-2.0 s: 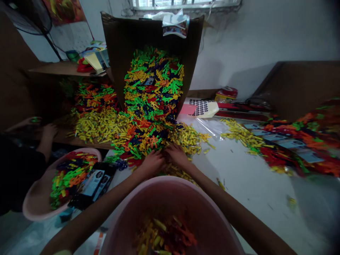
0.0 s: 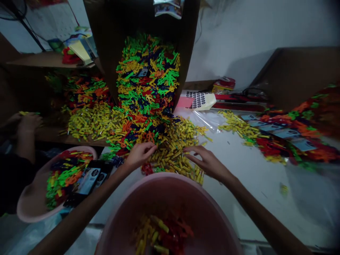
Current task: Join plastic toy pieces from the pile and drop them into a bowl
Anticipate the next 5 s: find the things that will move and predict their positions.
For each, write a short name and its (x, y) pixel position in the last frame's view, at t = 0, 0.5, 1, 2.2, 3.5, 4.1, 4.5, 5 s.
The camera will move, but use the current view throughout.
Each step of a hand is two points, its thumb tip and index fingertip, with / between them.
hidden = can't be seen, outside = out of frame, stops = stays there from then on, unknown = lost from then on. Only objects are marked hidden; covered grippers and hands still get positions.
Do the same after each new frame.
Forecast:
dark blue plastic toy gun: hidden hidden (172, 134) (179, 165) hidden hidden hidden hidden
yellow plastic dart: hidden hidden (158, 137) (162, 160) hidden hidden hidden hidden
yellow plastic toy gun: hidden hidden hidden hidden hidden (178, 150) (186, 158) (188, 164)
yellow plastic dart: hidden hidden hidden hidden hidden (164, 148) (171, 157) (175, 161)
left hand: (157, 150)/(157, 153) (158, 146)/(157, 145) (160, 137)/(159, 137) (170, 164)/(166, 162) (162, 150)/(164, 148) (168, 147)/(160, 150) (172, 156)/(169, 155) (178, 166)/(174, 163)
right hand: (186, 157)/(181, 153) (166, 135)/(163, 132) (174, 132)/(173, 128) (184, 169)/(181, 165) (167, 135)/(164, 131) (175, 153)/(178, 146) (182, 161)/(184, 156) (185, 167)/(186, 162)

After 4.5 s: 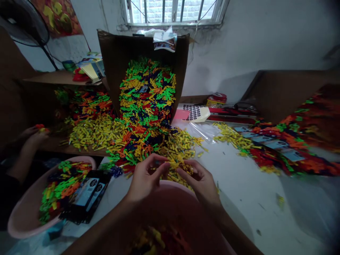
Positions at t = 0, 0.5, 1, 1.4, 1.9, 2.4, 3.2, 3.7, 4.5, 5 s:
yellow plastic toy gun: (182, 166) (183, 171) (183, 178) (176, 222) hidden hidden hidden hidden hidden hidden
yellow plastic dart: (168, 164) (172, 169) (168, 172) (156, 233) hidden hidden hidden hidden hidden hidden
yellow plastic toy gun: hidden hidden hidden hidden hidden (172, 145) (179, 164) (179, 172) hidden hidden
yellow plastic dart: hidden hidden hidden hidden hidden (157, 146) (163, 164) (164, 170) hidden hidden
left hand: (168, 163)/(166, 163) (174, 172)/(171, 170) (172, 174)/(169, 173) (156, 161)/(157, 165) (160, 156)/(161, 155) (155, 146)/(155, 146) (165, 164)/(164, 161) (168, 171)/(167, 170) (164, 153)/(165, 152) (149, 149)/(150, 149)
right hand: (178, 168)/(180, 164) (180, 173)/(181, 169) (177, 179)/(174, 173) (187, 165)/(180, 163) (164, 146)/(160, 142) (171, 139)/(171, 138) (174, 168)/(175, 170) (177, 175)/(176, 177) (168, 143)/(164, 141) (162, 138)/(164, 138)

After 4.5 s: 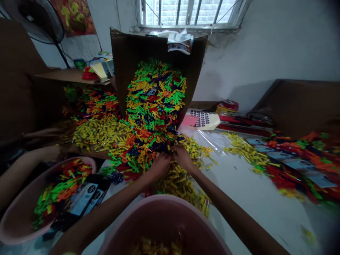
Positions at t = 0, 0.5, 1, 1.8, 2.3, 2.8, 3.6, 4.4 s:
dark blue plastic toy gun: hidden (172, 146) (185, 183) (188, 173) (186, 176) (180, 223) (170, 250) (170, 250)
yellow plastic dart: hidden (153, 161) (176, 179) (175, 172) (172, 173) (172, 242) outside outside
yellow plastic dart: hidden hidden hidden hidden hidden hidden (161, 175) (180, 183)
left hand: (170, 163)/(171, 162) (155, 159)/(155, 158) (186, 179)/(185, 173) (180, 175)/(176, 171) (178, 177)/(174, 173) (166, 178)/(168, 179) (161, 177)/(162, 174) (181, 186)/(176, 182)
right hand: (175, 152)/(170, 148) (169, 146)/(171, 146) (180, 181)/(180, 175) (186, 179)/(184, 174) (183, 182)/(182, 174) (194, 204)/(187, 195) (164, 160)/(165, 161) (194, 190)/(194, 186)

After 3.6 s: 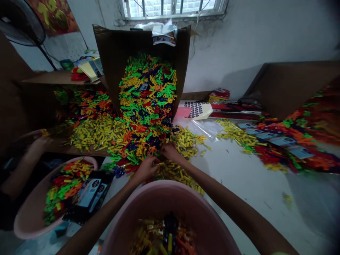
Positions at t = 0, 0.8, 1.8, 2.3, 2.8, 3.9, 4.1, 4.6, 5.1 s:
green plastic toy gun: hidden (189, 168) (187, 189) (171, 235) stops
yellow plastic dart: (158, 164) (173, 166) (173, 184) (168, 217) (164, 249) hidden hidden hidden hidden
orange plastic toy gun: hidden hidden hidden hidden hidden (186, 165) (184, 172) outside hidden
left hand: (159, 166)/(160, 164) (174, 167)/(170, 166) (174, 186)/(175, 184) (165, 165)/(164, 169) (159, 173)/(161, 171) (181, 166)/(177, 164) (182, 171)/(177, 171) (165, 167)/(163, 171) (164, 164)/(164, 164)
right hand: (161, 151)/(162, 152) (185, 169)/(186, 167) (187, 193)/(184, 188) (193, 177)/(186, 173) (163, 159)/(160, 157) (187, 169)/(184, 168) (186, 177)/(182, 175) (187, 159)/(182, 161) (165, 149)/(163, 145)

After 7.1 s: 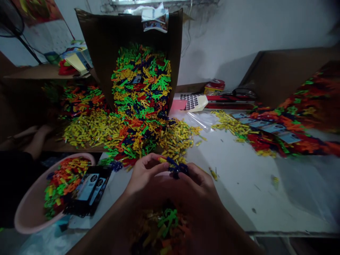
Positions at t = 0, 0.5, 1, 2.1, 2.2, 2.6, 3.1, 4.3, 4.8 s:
dark blue plastic toy gun: (177, 168) (167, 207) (167, 207) (167, 207) (167, 207) (167, 207) (167, 207) hidden hidden
yellow plastic dart: (163, 161) (159, 203) (159, 203) (159, 203) (159, 203) hidden hidden hidden hidden
green plastic toy gun: hidden hidden hidden hidden hidden (176, 149) (184, 165) (170, 214) hidden
yellow plastic dart: hidden hidden hidden (147, 151) (148, 147) (154, 149) (171, 167) hidden hidden
left hand: (170, 164)/(166, 162) (156, 152)/(158, 155) (159, 160)/(158, 157) (149, 149)/(147, 146) (149, 146)/(148, 145) (161, 152)/(161, 153) (168, 171)/(167, 168) (155, 154)/(155, 155) (161, 161)/(161, 155)
right hand: (179, 173)/(177, 173) (181, 164)/(176, 164) (157, 148)/(153, 146) (158, 148)/(157, 146) (157, 148)/(158, 147) (173, 151)/(171, 149) (177, 168)/(177, 166) (178, 160)/(176, 162) (158, 140)/(154, 131)

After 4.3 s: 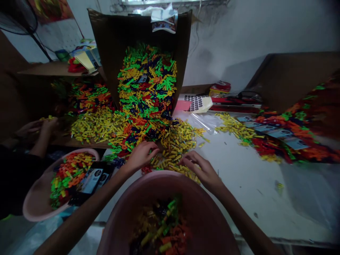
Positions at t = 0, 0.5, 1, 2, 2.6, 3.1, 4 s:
dark blue plastic toy gun: hidden hidden (170, 133) (185, 157) (185, 162) (185, 164) (182, 192)
yellow plastic dart: hidden hidden hidden hidden (170, 155) (177, 160) (170, 188)
left hand: (159, 154)/(158, 154) (163, 161)/(163, 155) (158, 160)/(159, 159) (166, 147)/(166, 147) (165, 152)/(159, 150) (173, 160)/(169, 157) (165, 163)/(167, 167)
right hand: (182, 161)/(179, 162) (161, 140)/(157, 131) (172, 131)/(171, 132) (183, 154)/(183, 153) (179, 163)/(179, 165) (180, 166)/(179, 166) (184, 187)/(180, 183)

